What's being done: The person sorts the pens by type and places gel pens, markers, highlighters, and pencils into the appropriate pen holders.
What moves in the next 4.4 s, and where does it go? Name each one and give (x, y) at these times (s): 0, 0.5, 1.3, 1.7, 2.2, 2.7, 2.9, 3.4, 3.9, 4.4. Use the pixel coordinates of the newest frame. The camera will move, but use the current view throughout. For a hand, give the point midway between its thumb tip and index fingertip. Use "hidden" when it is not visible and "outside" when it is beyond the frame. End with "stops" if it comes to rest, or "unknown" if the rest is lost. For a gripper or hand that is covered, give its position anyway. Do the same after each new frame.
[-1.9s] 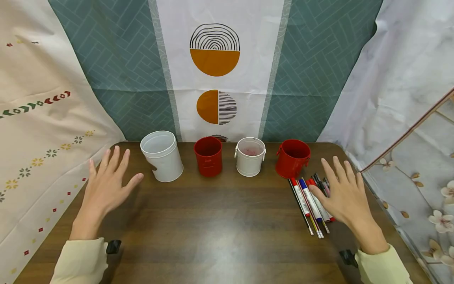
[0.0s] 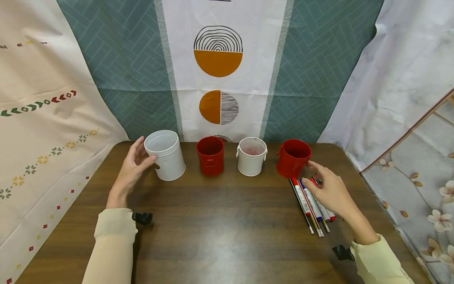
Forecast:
black pencil: (301, 205) (301, 205) (301, 205) (301, 205) (301, 205) (301, 206) (300, 207) (294, 209) (287, 208) (273, 193)
right hand: (304, 170) (301, 172) (295, 179) (294, 188) (292, 190) (291, 191) (290, 193) (286, 198) (280, 200) (267, 186)

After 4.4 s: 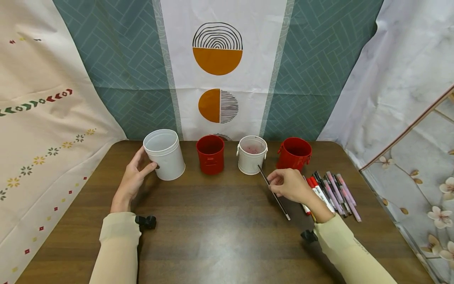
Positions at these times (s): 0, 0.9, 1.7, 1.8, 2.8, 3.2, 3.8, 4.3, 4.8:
black pencil: (274, 192) (238, 165) (206, 136) (201, 132) (168, 111) (168, 123) (167, 133) (164, 144) (164, 144)
right hand: (268, 185) (236, 160) (203, 131) (198, 127) (165, 106) (165, 117) (164, 128) (177, 127) (216, 123)

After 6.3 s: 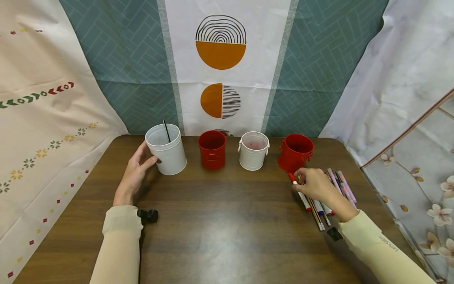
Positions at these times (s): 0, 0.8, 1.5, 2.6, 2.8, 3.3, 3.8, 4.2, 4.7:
white marker with red cap: (300, 192) (297, 192) (278, 170) (244, 147) (244, 146) stops
left hand: (150, 147) (150, 148) (151, 148) (150, 148) (150, 147) (144, 139) (153, 129) (186, 135) (202, 137)
right hand: (292, 183) (292, 187) (275, 167) (243, 143) stops

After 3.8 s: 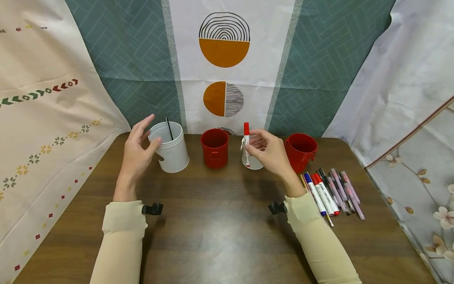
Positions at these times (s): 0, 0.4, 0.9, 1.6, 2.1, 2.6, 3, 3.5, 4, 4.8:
white marker with red cap: (247, 144) (248, 144) (249, 143) (248, 144) (247, 144) (241, 142) (235, 128) (221, 121) (219, 130) (218, 133)
left hand: (156, 127) (189, 133) (205, 135) (204, 141) stops
right hand: (245, 141) (245, 140) (246, 139) (246, 140) (245, 141) (239, 139) (234, 125) (219, 118) (217, 126) (216, 129)

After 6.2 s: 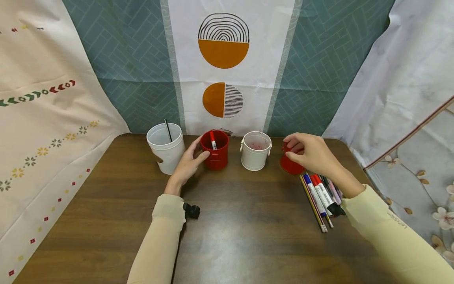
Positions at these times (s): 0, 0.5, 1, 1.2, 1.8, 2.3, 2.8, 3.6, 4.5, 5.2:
yellow pencil: (311, 203) (311, 203) (311, 203) (311, 203) (302, 203) (292, 188) (280, 172) (268, 162) (264, 160) (263, 156)
right hand: (284, 148) (305, 177) (304, 192) (304, 193) (298, 196) (289, 181) (278, 168) (266, 158) (260, 155) (259, 152)

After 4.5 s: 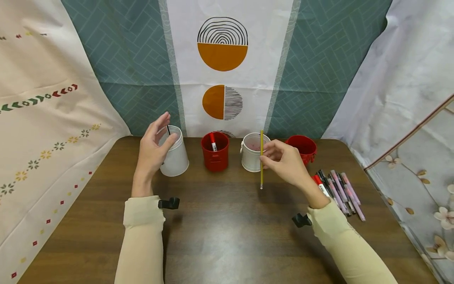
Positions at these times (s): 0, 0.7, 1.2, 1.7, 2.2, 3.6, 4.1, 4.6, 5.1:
yellow pencil: (262, 160) (261, 156) (253, 152) (227, 134) (194, 112) (165, 140) stops
left hand: (170, 125) (148, 138) (152, 146) stops
right hand: (259, 156) (259, 153) (251, 147) (225, 129) (191, 107) (171, 124) (220, 128) (280, 151) (300, 178)

